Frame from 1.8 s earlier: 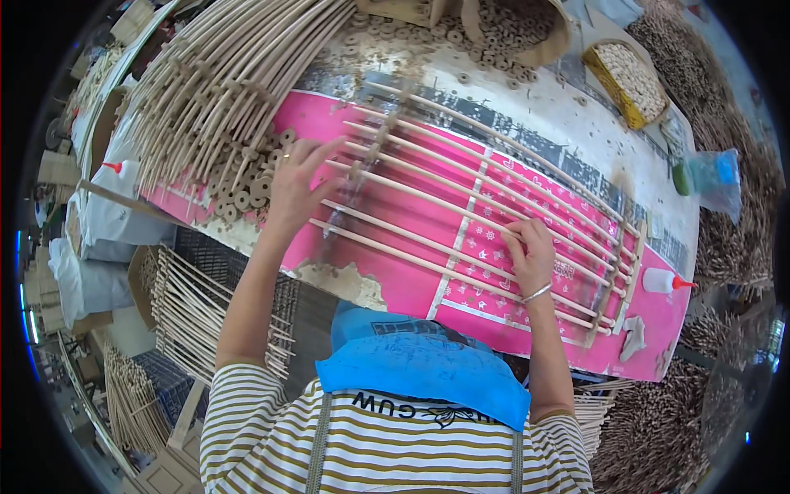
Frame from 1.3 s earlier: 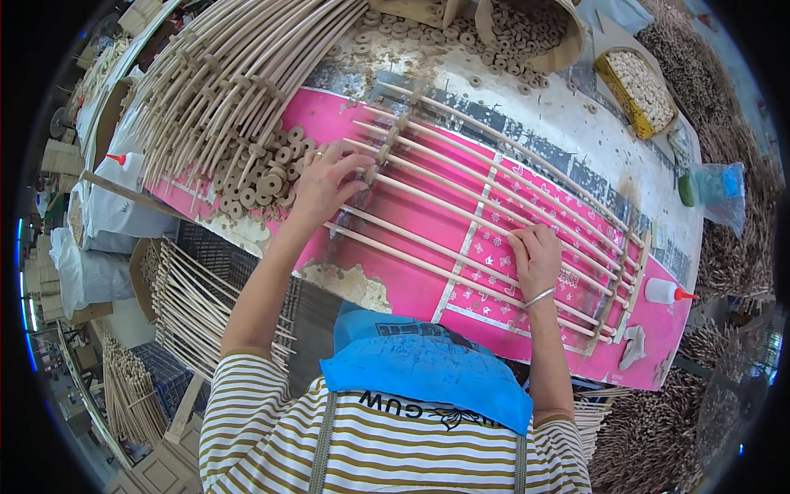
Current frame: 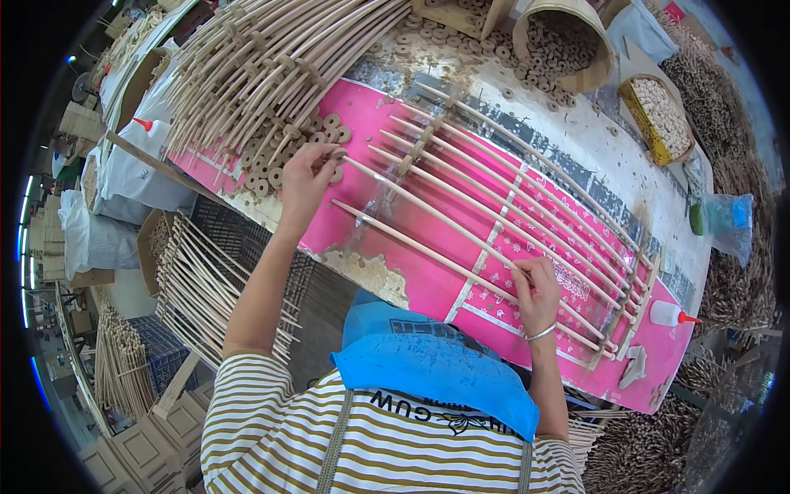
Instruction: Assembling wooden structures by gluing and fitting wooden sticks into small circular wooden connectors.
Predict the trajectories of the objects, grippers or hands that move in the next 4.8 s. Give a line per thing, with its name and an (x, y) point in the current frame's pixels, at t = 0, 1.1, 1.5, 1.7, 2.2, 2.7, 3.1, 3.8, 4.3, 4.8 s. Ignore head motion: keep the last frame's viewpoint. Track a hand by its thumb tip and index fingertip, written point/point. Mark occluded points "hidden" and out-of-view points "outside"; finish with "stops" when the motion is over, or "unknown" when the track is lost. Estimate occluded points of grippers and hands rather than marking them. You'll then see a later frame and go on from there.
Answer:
wooden stick with ball tip: (476, 279) (476, 279) (476, 279) (476, 279) (476, 279) (475, 280) (476, 276) (474, 261) (471, 259) (478, 261)
wooden stick with ball tip: (476, 241) (486, 243) (490, 240) (496, 244) (507, 248) (495, 242) stops
brown wooden ring connector: (337, 154) (389, 188) (393, 184) stops
brown wooden ring connector: hidden hidden hidden hidden hidden (332, 176) (332, 172) (327, 181) (352, 194) (374, 202)
left hand: (333, 162)/(337, 149) (386, 198)/(384, 180) (393, 196)/(391, 179) (387, 191)/(386, 176) (382, 189)/(385, 170) (311, 171)/(306, 150) (328, 182)/(336, 160) (324, 180)/(332, 173) (346, 193)/(356, 194) (360, 207)/(361, 208)
right hand: (517, 271)/(519, 266) (519, 265)/(525, 262) (519, 261)/(528, 257) (514, 258)/(521, 255) (513, 253)/(519, 253) (514, 295)/(527, 282) (506, 297)/(513, 289) (518, 293)/(522, 286) (514, 291)/(519, 283) (512, 288)/(520, 285)

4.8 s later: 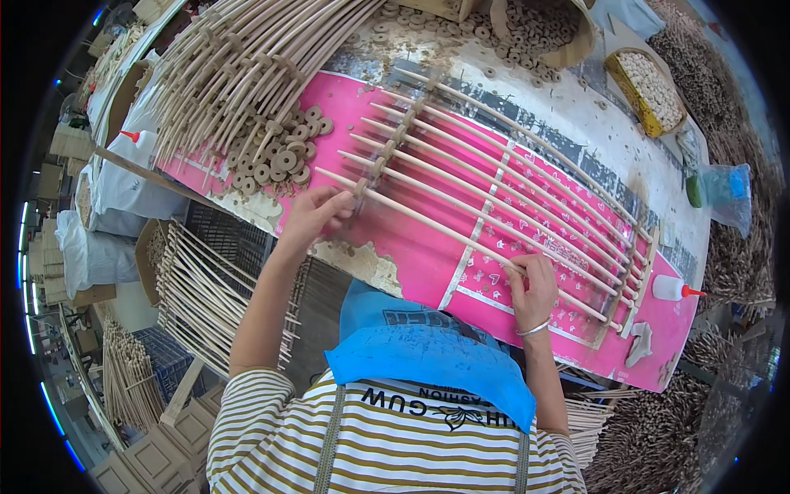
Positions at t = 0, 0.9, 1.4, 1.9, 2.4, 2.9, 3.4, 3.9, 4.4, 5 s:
wooden stick with ball tip: (472, 243) (474, 243) (474, 244) (477, 244) (487, 248) stops
wooden stick with ball tip: (509, 172) (509, 172) (509, 172) (509, 172) (509, 172) (509, 172) (509, 172) (510, 186) (511, 183) (549, 207)
left hand: (347, 196)/(349, 197) (362, 198)/(353, 198) (361, 198)/(352, 198) (361, 199)/(353, 199) (372, 190)/(363, 182) (477, 204)/(488, 191) (389, 121)/(384, 112) (389, 123)/(380, 120) (384, 125)/(378, 121) (444, 133)/(455, 126)
right hand: (508, 269)/(516, 265) (509, 261)/(517, 258) (507, 264)/(517, 258) (508, 262)/(517, 260) (517, 303)/(522, 296) (512, 317)/(518, 311) (575, 251)/(582, 238) (535, 203)/(541, 195) (535, 196)/(538, 192) (520, 275)/(522, 263)

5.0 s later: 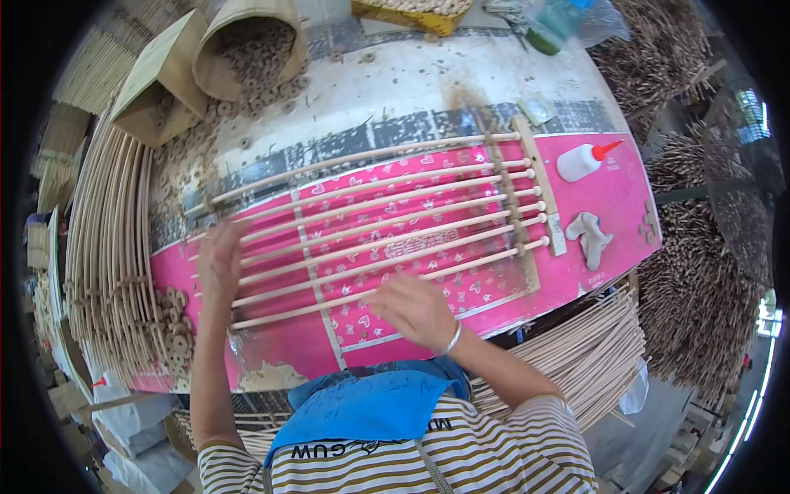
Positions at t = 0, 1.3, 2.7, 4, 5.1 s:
wooden stick with ball tip: (360, 232) (360, 232) (360, 232) (360, 232) (235, 457)
wooden stick with ball tip: (357, 222) (217, 478) (229, 395) hidden hidden
wooden stick with ball tip: (353, 209) (215, 478) (230, 402) hidden hidden
wooden stick with ball tip: (346, 159) (346, 159) (346, 159) (355, 206) (231, 458)
left hand: (240, 240)/(242, 227) (236, 468)/(229, 466) (239, 388)/(239, 392) (288, 258)/(289, 232) (266, 457)/(263, 457)
right hand: (376, 305)/(370, 294) (397, 300)/(390, 298) (407, 309)/(406, 306) (371, 337)/(369, 331) (387, 303)/(386, 299)

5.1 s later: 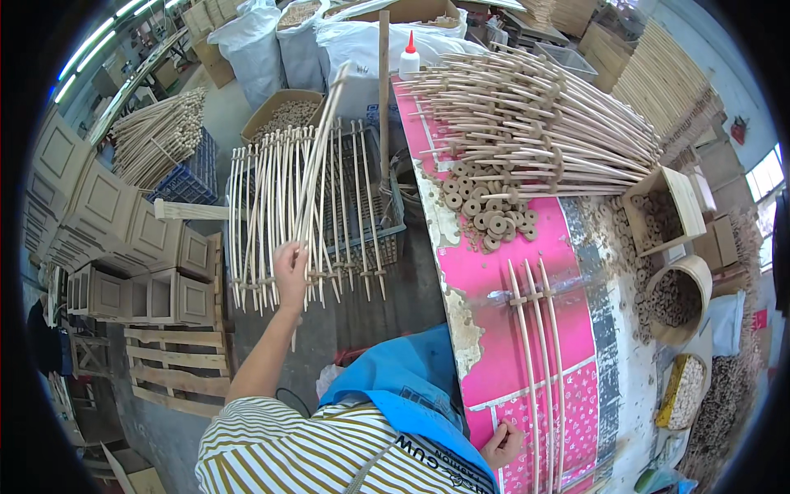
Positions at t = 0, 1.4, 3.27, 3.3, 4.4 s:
wooden stick with ball tip: (547, 375) (547, 375) (333, 210) (335, 210) hidden
wooden stick with ball tip: (560, 370) (560, 370) (327, 209) (328, 209) hidden
left hand: (308, 253)/(305, 245) (430, 214)/(431, 201) (338, 222)/(330, 217) (339, 222)/(331, 216) (521, 380)/(536, 384)

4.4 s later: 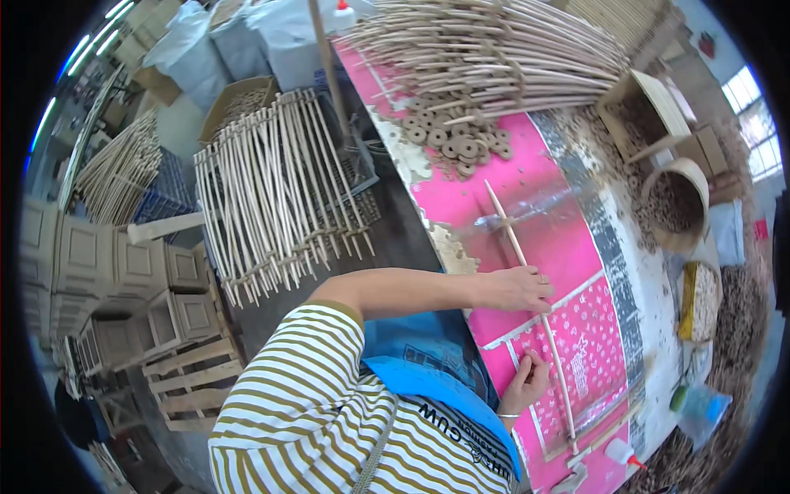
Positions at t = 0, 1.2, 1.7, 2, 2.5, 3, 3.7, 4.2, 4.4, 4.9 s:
wooden stick with ball tip: (543, 314) (344, 172) (341, 173) (307, 181) (283, 190) (279, 190) hidden hidden hidden hidden
brown wooden ring connector: (506, 222) (375, 239) (374, 242) (326, 254) hidden hidden hidden hidden hidden hidden
white work glove: (571, 479) hidden hidden hidden hidden hidden (583, 466) (574, 471) (565, 404) (593, 382)
left hand: (532, 305)/(548, 306) (352, 179)/(351, 175) (348, 185)/(346, 178) (309, 193)/(310, 187) (289, 196)/(284, 193) (285, 201)/(280, 195) (431, 216)/(446, 202) (491, 284)/(509, 283) (487, 284)/(504, 284) (492, 281)/(506, 277)
right hand: (527, 358)/(527, 355) (533, 362)/(535, 361) (534, 364)/(537, 364) (534, 364)/(536, 363) (535, 364)/(537, 365) (541, 365)/(539, 364) (585, 453)/(598, 454) (572, 469)/(575, 473) (567, 417)/(576, 415) (586, 394)/(594, 391)

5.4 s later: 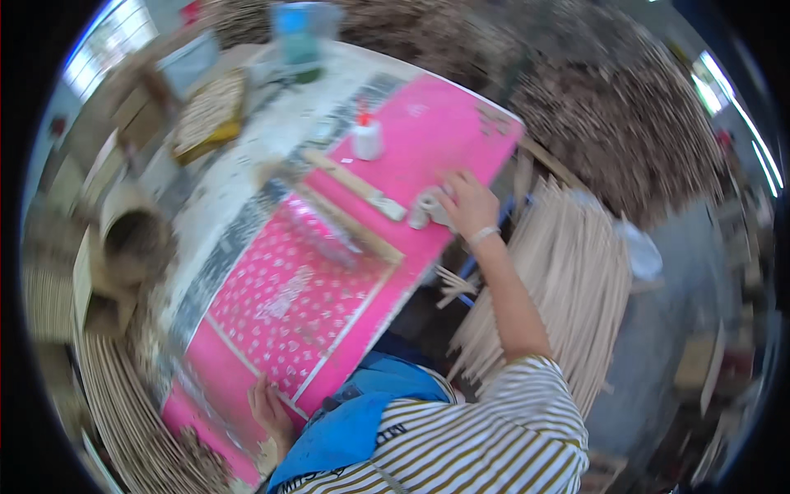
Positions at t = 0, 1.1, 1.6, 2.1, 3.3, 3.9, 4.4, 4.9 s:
bundle of ball-tipped wooden sticks: hidden (556, 300) (558, 300) (560, 288) (589, 290) (598, 307) (606, 298) (567, 241)
left hand: (268, 388)/(265, 373) (306, 350)/(312, 338) (306, 350)/(313, 338) (308, 350)/(317, 336) (308, 347)/(316, 335) (512, 324)/(512, 261) (653, 305)/(630, 209) unknown
right hand: (444, 195)/(447, 180) (527, 311)/(565, 306) (532, 308)/(567, 307) (540, 307)/(560, 306) (567, 310)/(582, 298) (554, 371)/(567, 341) (563, 330)/(600, 271) (589, 324)/(679, 114)

